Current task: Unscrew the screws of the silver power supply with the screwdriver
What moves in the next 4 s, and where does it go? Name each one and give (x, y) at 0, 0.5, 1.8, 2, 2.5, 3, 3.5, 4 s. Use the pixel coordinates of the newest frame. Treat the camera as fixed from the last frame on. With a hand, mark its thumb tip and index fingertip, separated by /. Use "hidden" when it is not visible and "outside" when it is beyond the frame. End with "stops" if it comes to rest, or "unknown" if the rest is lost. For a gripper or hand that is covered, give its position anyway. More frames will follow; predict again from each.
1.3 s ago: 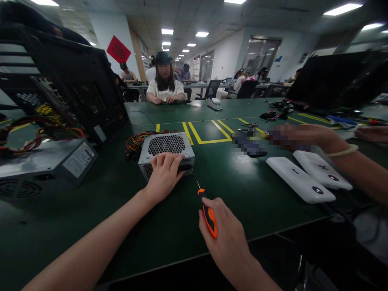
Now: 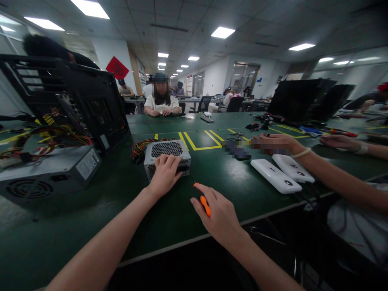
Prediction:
orange and black screwdriver: (201, 196) (200, 194) (199, 195) (202, 193) (202, 192) (202, 193) (207, 196) (213, 204)
left hand: (181, 171)/(182, 158) (182, 171)/(182, 158) (181, 171)/(183, 158) (181, 171)/(182, 158) (182, 171)/(183, 158) (181, 171)/(182, 158) (184, 183)/(185, 182) (187, 176)/(187, 178)
right hand: (197, 199)/(196, 190) (199, 200)/(194, 197) (201, 199)/(195, 196) (199, 198)/(198, 190) (204, 197)/(199, 192) (207, 200)/(199, 198) (210, 202)/(205, 199) (214, 213)/(210, 209)

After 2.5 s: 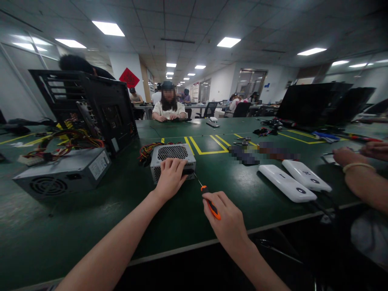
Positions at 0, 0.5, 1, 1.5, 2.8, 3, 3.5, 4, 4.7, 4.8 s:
orange and black screwdriver: (207, 196) (207, 197) (211, 200) (218, 208) (204, 206) (200, 203) (196, 201) (196, 200) stops
left hand: (186, 174)/(188, 161) (186, 175)/(187, 161) (189, 186)/(190, 185) (191, 179)/(191, 181) (186, 181)/(189, 181) (184, 182)/(187, 178) (185, 181)/(188, 178) (185, 181)/(187, 178) (184, 182)/(186, 179) (182, 181)/(183, 178)
right hand: (208, 201)/(203, 196) (211, 205)/(203, 202) (214, 206)/(210, 203) (219, 217)/(214, 213) (207, 214)/(201, 211) (202, 209)/(197, 207) (198, 205)/(193, 203) (198, 205)/(193, 203) (196, 204)/(191, 202) (195, 205)/(191, 200)

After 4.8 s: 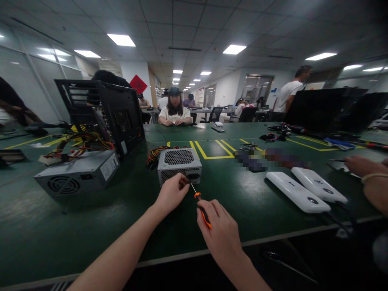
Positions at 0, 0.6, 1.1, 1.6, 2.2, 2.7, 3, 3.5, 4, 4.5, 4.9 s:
left hand: (189, 185)/(189, 182) (186, 179)/(186, 168) (187, 178)/(186, 168) (188, 179)/(186, 168) (188, 178)/(186, 169) (187, 179)/(187, 168) (187, 179)/(187, 168) (186, 178)/(187, 168) (186, 179)/(187, 168) (184, 180)/(187, 168) (191, 182)/(188, 192)
right hand: (202, 210)/(198, 205) (196, 213)/(192, 213) (191, 210)/(192, 205) (201, 206)/(199, 201) (193, 208)/(192, 207) (191, 210)/(192, 203) (196, 211)/(191, 212) (192, 212)/(189, 210) (197, 210)/(191, 210) stops

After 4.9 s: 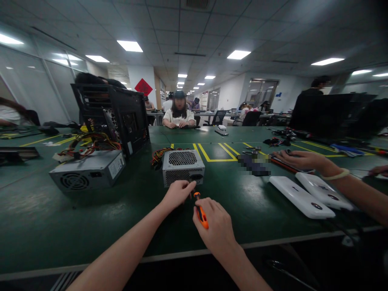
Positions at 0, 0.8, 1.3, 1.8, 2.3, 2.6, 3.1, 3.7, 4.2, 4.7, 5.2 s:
left hand: (195, 182)/(192, 192) (192, 178)/(194, 175) (184, 177)/(192, 168) (188, 181)/(191, 167) (187, 179)/(191, 167) (190, 182)/(191, 185) (192, 185)/(197, 183) (193, 184)/(197, 181) (193, 184)/(197, 181) (189, 183)/(194, 180) (185, 182)/(190, 180)
right hand: (199, 209)/(195, 207) (197, 204)/(198, 197) (197, 208)/(196, 202) (196, 210)/(193, 204) (193, 216)/(191, 213) (198, 213)/(195, 204) (199, 212)/(196, 203) (202, 212)/(197, 205) (205, 212)/(201, 206) (204, 208)/(202, 203) (203, 209)/(200, 203)

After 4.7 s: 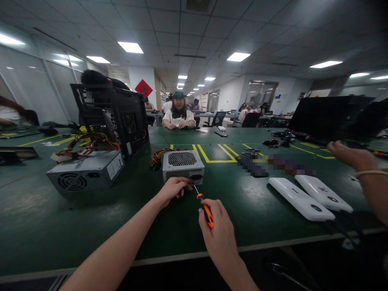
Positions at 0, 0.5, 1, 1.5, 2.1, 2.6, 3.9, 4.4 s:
orange and black screwdriver: (203, 205) (200, 206) (199, 205) (195, 206) (196, 204) (198, 203) (195, 204) (194, 203)
left hand: (187, 185)/(193, 181) (184, 183)/(189, 181) (186, 186)/(191, 183) (187, 185)/(191, 182) (185, 177)/(190, 164) (186, 178)/(188, 165) (194, 181)/(192, 188) (193, 181)/(195, 186)
right hand: (203, 210)/(201, 205) (201, 211)/(199, 205) (198, 210)/(197, 202) (192, 214)/(190, 206) (195, 213)/(190, 204) (197, 212)/(192, 212) (192, 210)/(190, 205) (192, 208)/(190, 202)

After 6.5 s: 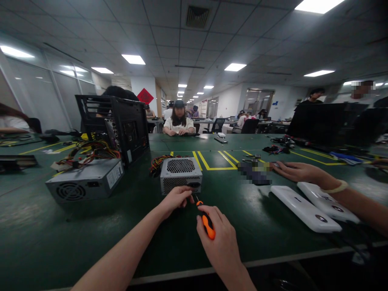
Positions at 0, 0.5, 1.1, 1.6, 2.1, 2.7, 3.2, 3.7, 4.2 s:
orange and black screwdriver: (203, 214) (210, 211) (217, 205) (219, 204) (219, 205) (218, 206) (215, 208) (214, 209) (214, 205)
right hand: (202, 218)/(198, 210) (208, 214)/(206, 207) (217, 205)/(217, 203) (221, 204)/(221, 203) (220, 205)/(220, 204) (218, 207)/(219, 205) (214, 212)/(211, 209) (212, 212)/(210, 205) (212, 210)/(212, 201)

